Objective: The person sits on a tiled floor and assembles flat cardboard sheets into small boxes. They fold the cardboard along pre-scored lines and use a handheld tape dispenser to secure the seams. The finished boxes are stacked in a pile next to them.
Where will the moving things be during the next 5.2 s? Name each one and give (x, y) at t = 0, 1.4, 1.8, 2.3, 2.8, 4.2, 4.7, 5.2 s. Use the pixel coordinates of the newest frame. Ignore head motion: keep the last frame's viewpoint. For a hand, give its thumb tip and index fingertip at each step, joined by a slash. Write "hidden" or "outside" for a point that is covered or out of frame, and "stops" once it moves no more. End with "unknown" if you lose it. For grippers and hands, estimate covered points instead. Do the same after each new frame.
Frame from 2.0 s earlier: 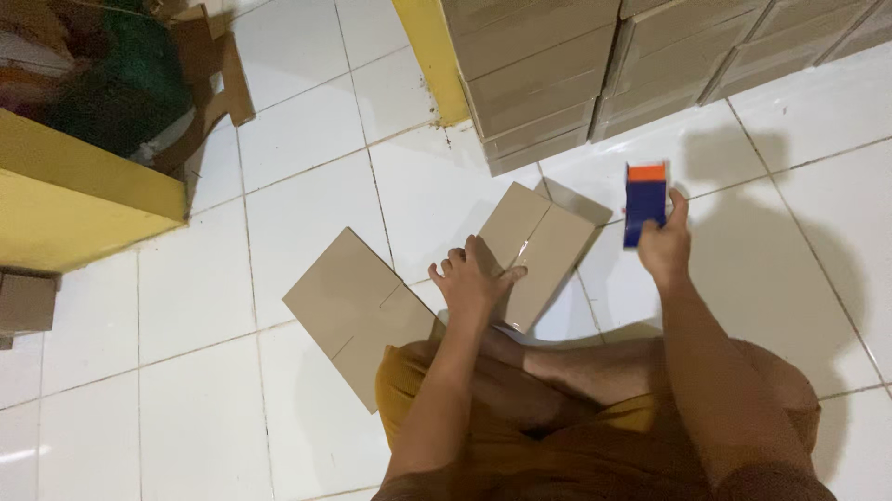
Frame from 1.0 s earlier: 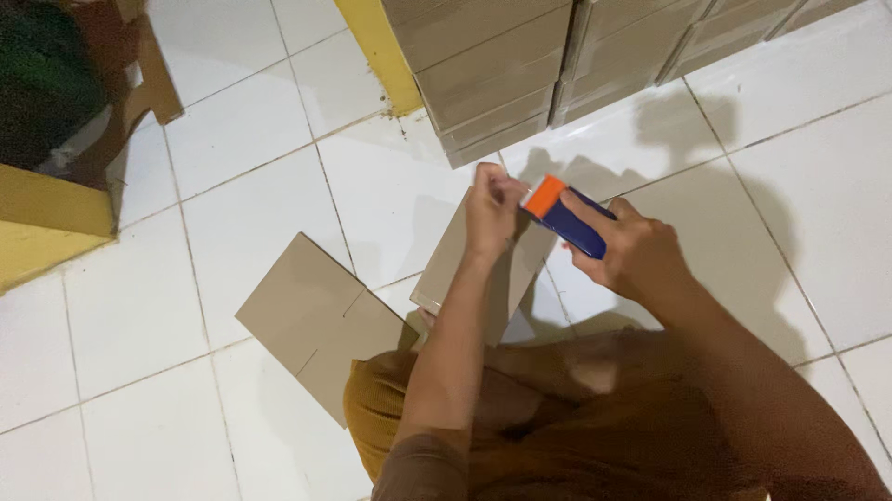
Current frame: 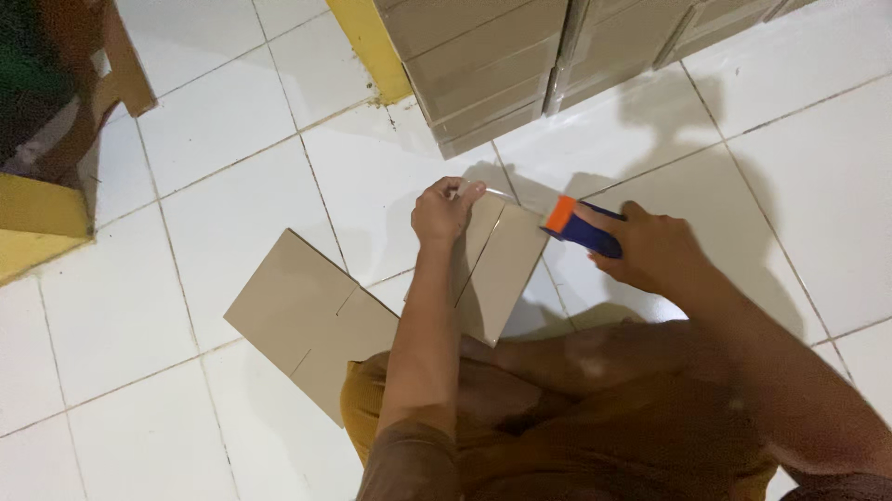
small brown cardboard box: (484, 264) (490, 270) (496, 265) (450, 246) outside hidden hidden hidden
brown foldable cardboard carton: (309, 320) (309, 320) (309, 320) (309, 320) (309, 320) (338, 277) (377, 188) (493, 262)
orange and blue tape dispenser: (581, 227) (621, 221) stops
left hand: (484, 188)/(463, 188) (461, 205)/(447, 191) (489, 199)/(469, 193) (383, 223)/(343, 209) outside (341, 308)/(310, 319) (332, 216)/(308, 201) (445, 201)/(386, 170)
right hand: (600, 259)/(585, 208) (489, 232)/(495, 190) (526, 304)/(543, 268) (540, 253)/(573, 188) outside (392, 287)/(408, 244) (487, 251)/(473, 213) (551, 273)/(550, 268)

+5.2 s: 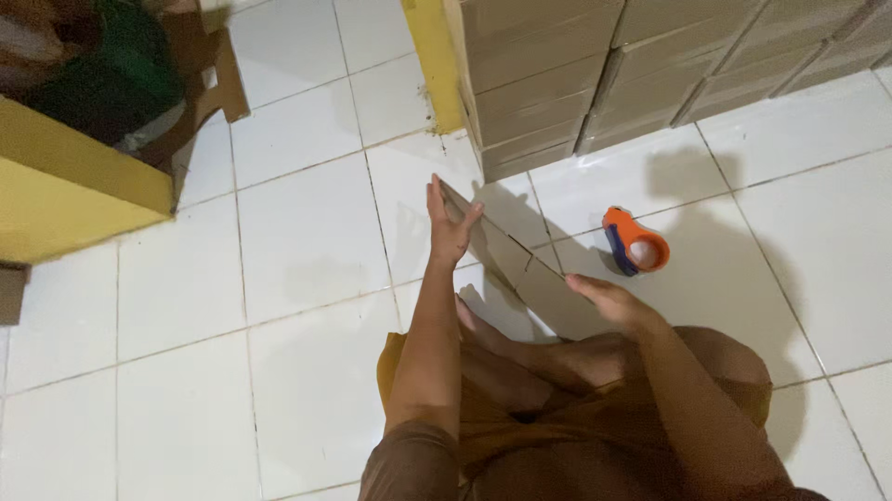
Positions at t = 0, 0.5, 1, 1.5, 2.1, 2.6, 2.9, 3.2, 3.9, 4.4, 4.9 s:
brown foldable cardboard carton: (519, 264) (525, 268) (520, 271) (509, 272) (513, 280) (511, 283) (523, 256) (540, 253) (545, 253) (554, 263) (546, 256)
left hand: (482, 206)/(434, 175) (482, 220)/(431, 189) (478, 227)/(431, 190) (466, 225)/(417, 198) (470, 237)/(414, 202) (470, 248)/(408, 207) (458, 250)/(441, 193) (489, 246)/(490, 240) (510, 248)/(502, 245) (530, 254)/(528, 229) (538, 220)/(527, 203)
right hand: (571, 277)/(569, 279) (574, 279)/(562, 278) (566, 280)/(555, 270) (533, 267)/(532, 267) (532, 273)/(531, 266) (542, 289)/(542, 289) (565, 232)/(574, 217) (576, 225)/(583, 177) (545, 296)/(533, 237) (607, 232)/(610, 209) (557, 250)/(571, 219)

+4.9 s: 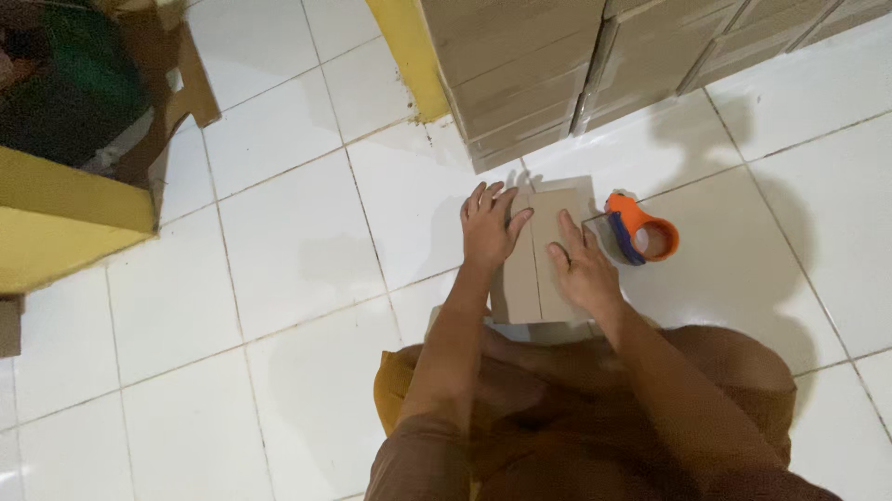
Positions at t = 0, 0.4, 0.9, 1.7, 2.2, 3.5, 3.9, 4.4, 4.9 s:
brown foldable cardboard carton: (538, 256) (511, 244) (503, 249) (512, 252) (507, 255) (468, 212) (474, 218) (485, 227) (503, 236)
orange and blue tape dispenser: (640, 230) (634, 220) (506, 212) (486, 234) (483, 235) (522, 252) (539, 269) (599, 245) (649, 228)
left hand: (530, 215)/(516, 196) (478, 204)/(460, 199) (465, 213)/(448, 212) (471, 213)/(480, 209) (439, 200)/(440, 202) (496, 215)/(462, 184) (520, 233)/(482, 195) (547, 228)/(509, 187) (510, 236)/(465, 201)
right hand: (551, 247)/(565, 210) (608, 232)/(637, 200) (524, 240)/(541, 186) (503, 261)/(499, 214) (502, 263)/(493, 220) (534, 286)/(527, 241) (549, 292)/(538, 255) (593, 253)/(599, 214) (626, 241)/(657, 199)

